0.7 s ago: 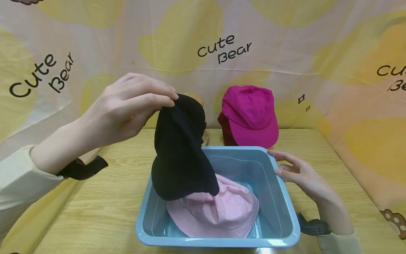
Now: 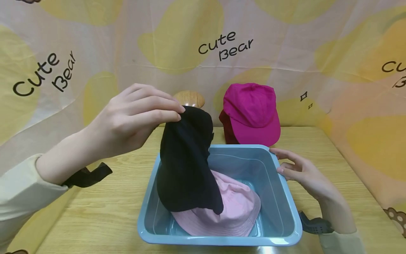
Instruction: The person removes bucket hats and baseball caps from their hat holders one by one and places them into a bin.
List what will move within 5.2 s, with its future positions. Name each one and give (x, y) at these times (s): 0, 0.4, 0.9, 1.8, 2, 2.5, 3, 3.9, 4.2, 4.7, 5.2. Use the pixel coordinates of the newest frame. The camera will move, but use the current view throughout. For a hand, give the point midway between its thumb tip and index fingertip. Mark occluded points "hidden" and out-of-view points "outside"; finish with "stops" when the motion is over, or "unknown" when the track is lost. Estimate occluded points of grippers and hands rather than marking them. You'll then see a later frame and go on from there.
black baseball cap: (187, 162) (191, 178) (193, 189) (205, 200) (207, 205) (208, 207) (210, 204) stops
left hand: (172, 116) (181, 137) (184, 151) (216, 173) (223, 185) (232, 192) (240, 190) (249, 186) (250, 188) (249, 189) (247, 197)

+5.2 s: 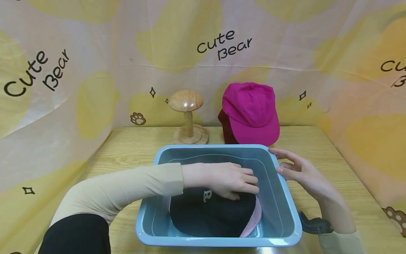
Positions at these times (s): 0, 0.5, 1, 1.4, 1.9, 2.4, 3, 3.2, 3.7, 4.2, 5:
left hand: (247, 197) (248, 203) (247, 200) (250, 194) (253, 178) (258, 161) (262, 138) (262, 131) (261, 116) (259, 105) (258, 95)

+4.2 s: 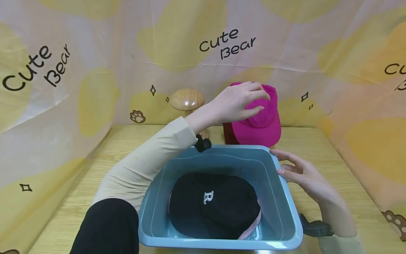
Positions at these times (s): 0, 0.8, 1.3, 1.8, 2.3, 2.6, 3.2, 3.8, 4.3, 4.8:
magenta baseball cap: (256, 119) (256, 119) (256, 119) (256, 119) (256, 119) (256, 119) (256, 119) (256, 119) (268, 113) (270, 115)
left hand: (263, 105) (262, 96) (259, 89) (256, 85) (255, 85) (254, 85) (253, 87) (253, 86) (258, 81) (262, 78)

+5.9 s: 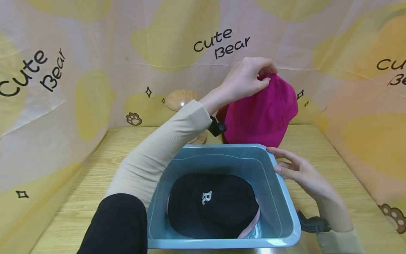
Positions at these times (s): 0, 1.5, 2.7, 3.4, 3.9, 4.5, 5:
magenta baseball cap: (260, 111) (245, 109) (231, 122) (223, 136) (211, 149) (196, 168) (197, 176)
left hand: (271, 76) (243, 73) (222, 73) (208, 92) (191, 110) (178, 133) (175, 144)

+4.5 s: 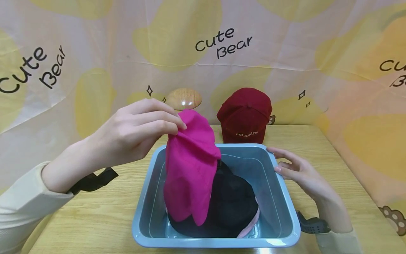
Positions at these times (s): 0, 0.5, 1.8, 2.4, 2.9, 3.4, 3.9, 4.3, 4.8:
magenta baseball cap: (191, 167) (190, 175) (201, 197) (206, 203) (208, 204) stops
left hand: (173, 132) (170, 143) (208, 171) (233, 188) (239, 191) (235, 197) (236, 208) (237, 211) (239, 215)

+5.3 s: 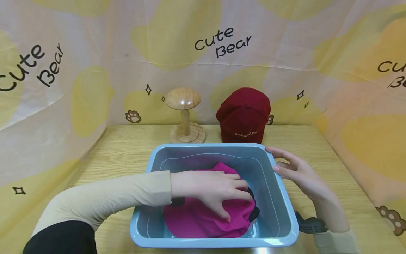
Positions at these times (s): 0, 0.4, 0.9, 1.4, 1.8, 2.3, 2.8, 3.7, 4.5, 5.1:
left hand: (239, 213) (244, 199) (250, 181) (261, 164) (267, 150) (264, 128) (258, 112) (253, 102) (249, 102) (249, 104)

